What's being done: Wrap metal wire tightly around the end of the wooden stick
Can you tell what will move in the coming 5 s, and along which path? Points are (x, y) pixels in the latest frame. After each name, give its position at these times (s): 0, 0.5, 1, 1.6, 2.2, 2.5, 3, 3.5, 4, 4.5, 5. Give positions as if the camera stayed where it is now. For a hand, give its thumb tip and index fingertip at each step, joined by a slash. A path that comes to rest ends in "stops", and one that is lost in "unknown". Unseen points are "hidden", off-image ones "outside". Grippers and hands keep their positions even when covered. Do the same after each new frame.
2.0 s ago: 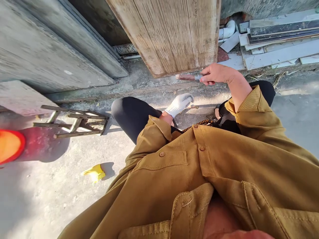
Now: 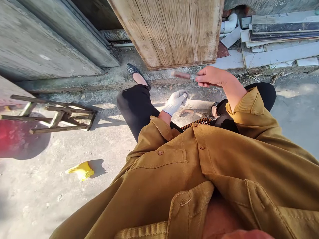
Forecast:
wooden stick: (189, 77) (186, 80) (183, 82) (196, 97) (188, 74) (190, 75) (189, 93) (194, 83) (190, 98) (194, 84) (188, 92)
thin metal wire: (192, 78) (197, 90) (189, 83) (198, 95) (192, 76) (193, 76) (194, 93) (198, 84) (194, 97) (197, 84) (191, 92)
short wooden piece: (186, 112) (186, 112) (186, 112) (186, 112) (186, 112) (186, 112) (186, 112) (192, 102) (189, 101) (190, 103) (192, 104)
left hand: (191, 94)/(190, 97) (188, 98)/(188, 100) (185, 93)/(185, 96) (186, 95)/(186, 98) (189, 96)/(189, 99) (191, 99)/(191, 102) (189, 97)/(189, 99) (190, 101)/(191, 104) (188, 99)/(189, 102) (188, 100)/(189, 103) (185, 96)/(186, 98)

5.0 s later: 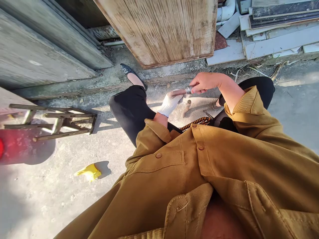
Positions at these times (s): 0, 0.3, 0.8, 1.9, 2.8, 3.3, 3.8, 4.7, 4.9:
wooden stick: (184, 91) (192, 61) (192, 111) (184, 98) (192, 112) (188, 79) (194, 108) (192, 109) (185, 103)
thin metal wire: (188, 90) (196, 63) (195, 108) (188, 97) (195, 108) (191, 79) (197, 106) (195, 106) (189, 101)
short wooden piece: (187, 107) (185, 108) (181, 102) (182, 107) (177, 116) hidden hidden hidden hidden
left hand: (182, 95)/(183, 96) (188, 102)/(190, 104) (177, 91)/(178, 93) (182, 96)/(182, 97) (181, 97)/(183, 97) (190, 102)/(192, 104) (186, 99)/(187, 101) (184, 98)/(186, 99) (184, 95)/(185, 97)
right hand: (189, 95)/(196, 92) (191, 68)/(197, 74) (197, 111)/(204, 107) (190, 101)/(197, 99) (199, 110)/(204, 107) (189, 84)/(195, 84) (199, 108)/(205, 104) (197, 109)/(205, 104) (190, 104)/(199, 100)

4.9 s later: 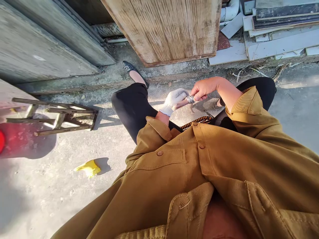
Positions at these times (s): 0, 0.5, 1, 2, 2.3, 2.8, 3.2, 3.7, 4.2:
wooden stick: (186, 102) (191, 76) (188, 100) (187, 98) (187, 68) (196, 100) (186, 71) (197, 91) (186, 67)
thin metal wire: (190, 100) (194, 77) (192, 98) (191, 97) (191, 70) (198, 98) (190, 72) (198, 90) (191, 70)
left hand: (185, 94)/(186, 96) (189, 100)/(191, 102) (185, 94)/(185, 97) unknown
right hand: (191, 103)/(201, 100) (192, 81)/(198, 81) (192, 99)/(198, 95) (193, 101)/(200, 98) (185, 73)/(196, 78) (201, 99)/(205, 99) (184, 78)/(197, 80) (199, 93)/(204, 92) (187, 78)/(195, 83)

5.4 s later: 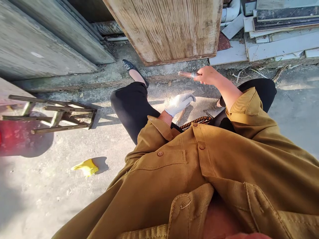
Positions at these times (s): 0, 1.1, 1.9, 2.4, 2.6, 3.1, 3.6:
wooden stick: (191, 76) (189, 79) (185, 78) (194, 107) (190, 106) (189, 70) (189, 106)
thin metal wire: (194, 76) (192, 79) (189, 79) (196, 104) (193, 103) (193, 72) (193, 103)
right hand: (191, 80)/(198, 82) (192, 86)/(197, 86) (187, 84)/(195, 87) (198, 107)/(203, 104) (196, 106)/(202, 104) (188, 75)/(195, 80) (195, 106)/(202, 103)

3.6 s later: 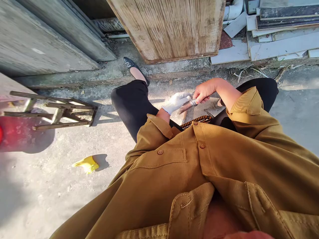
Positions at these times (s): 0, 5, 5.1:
wooden stick: (190, 105) (185, 90) (188, 63)
thin metal wire: (193, 102) (190, 89) (193, 65)
right hand: (195, 105)/(203, 102) (192, 93)/(199, 89) (189, 75)/(200, 78)

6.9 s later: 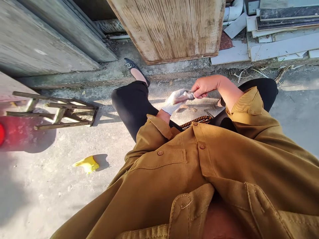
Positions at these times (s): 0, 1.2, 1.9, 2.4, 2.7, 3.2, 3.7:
wooden stick: (186, 97) (185, 90) (189, 103) (191, 72) (195, 104) (189, 86) (200, 93)
thin metal wire: (191, 96) (190, 90) (193, 101) (194, 73) (197, 102) (195, 85) (202, 92)
short wooden piece: (183, 109) hidden (187, 111) (188, 108) (185, 110) (196, 104) (196, 103)
right hand: (192, 101)/(200, 98) (189, 94)/(198, 93) (196, 106)/(204, 102) (190, 78)/(198, 81) (199, 103)/(205, 101) (193, 91)/(203, 89) (200, 96)/(206, 94)

